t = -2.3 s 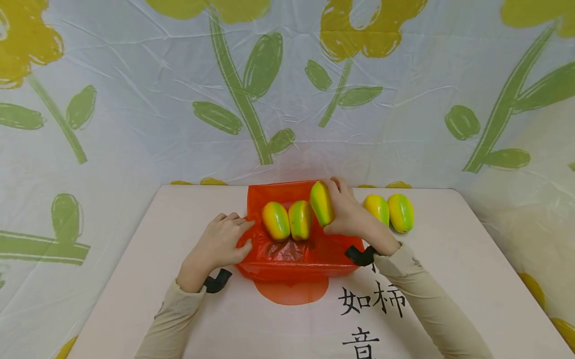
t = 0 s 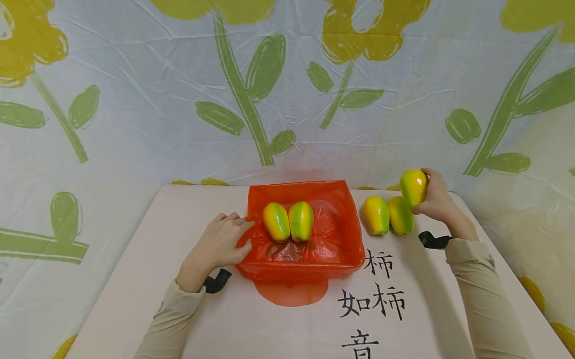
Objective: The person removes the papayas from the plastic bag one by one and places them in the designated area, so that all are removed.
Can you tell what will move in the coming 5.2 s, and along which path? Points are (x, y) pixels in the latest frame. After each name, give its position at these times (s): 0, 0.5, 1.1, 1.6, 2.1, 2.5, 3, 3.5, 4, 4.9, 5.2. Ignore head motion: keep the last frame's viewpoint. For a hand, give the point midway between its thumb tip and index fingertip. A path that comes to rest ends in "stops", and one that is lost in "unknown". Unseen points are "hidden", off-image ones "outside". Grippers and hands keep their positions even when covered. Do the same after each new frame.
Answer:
yellow-green papaya: (413, 187) (425, 196) (422, 210) (421, 213) stops
right hand: (420, 190) (433, 198) (430, 212) stops

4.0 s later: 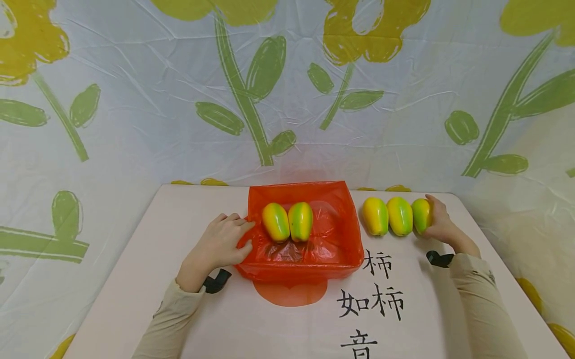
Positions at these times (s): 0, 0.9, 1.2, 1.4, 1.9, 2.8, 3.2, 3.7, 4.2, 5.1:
right hand: (427, 217) (426, 217) (429, 215) (431, 212) (418, 198) (361, 179) (328, 182) (301, 195) (298, 210) (299, 224)

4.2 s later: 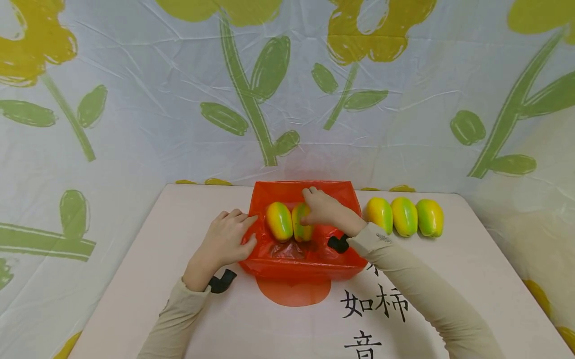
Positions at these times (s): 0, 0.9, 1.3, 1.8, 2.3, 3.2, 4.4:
yellow-green papaya: (303, 222) (302, 222) (302, 221) (304, 213) (312, 210) (331, 211) (389, 212)
right hand: (302, 210) (303, 224) (303, 221) (305, 212) (314, 209) (336, 212) (399, 215)

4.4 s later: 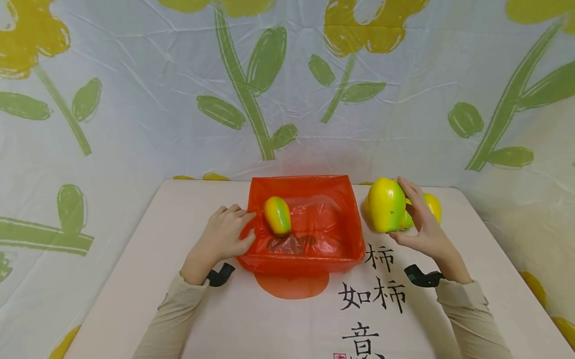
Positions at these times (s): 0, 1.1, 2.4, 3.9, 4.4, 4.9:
yellow-green papaya: (386, 205) (389, 239) (390, 246) stops
right hand: (396, 208) (397, 239) (398, 247) (406, 236) (398, 219) (379, 194)

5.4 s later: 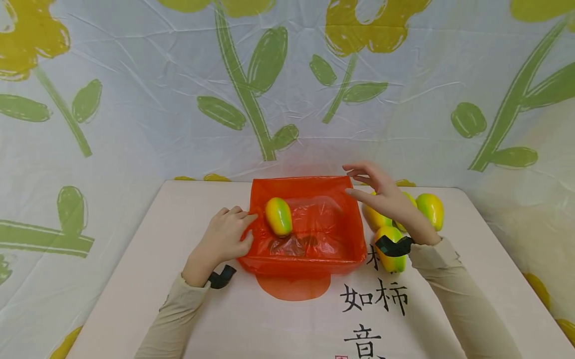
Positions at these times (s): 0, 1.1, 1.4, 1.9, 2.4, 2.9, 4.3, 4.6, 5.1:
yellow-green papaya: (279, 216) (279, 216) (277, 218) (276, 220) (277, 220) (277, 211) (354, 192) (381, 193) (415, 198)
right hand: (347, 181) (274, 206) (270, 216) (272, 221) (273, 222) (273, 214) (359, 192) (386, 192) (422, 200)

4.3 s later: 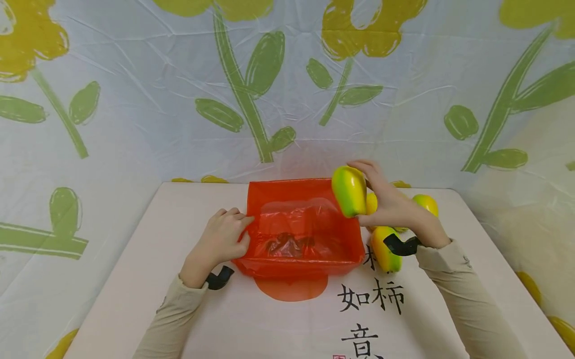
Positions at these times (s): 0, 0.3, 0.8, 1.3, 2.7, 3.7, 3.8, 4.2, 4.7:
yellow-green papaya: (349, 191) (376, 192) (409, 197) (423, 225) (415, 249) stops
right hand: (355, 192) (381, 191) (416, 199) (431, 227) (423, 251) (423, 251) (424, 250) (428, 245) (430, 241)

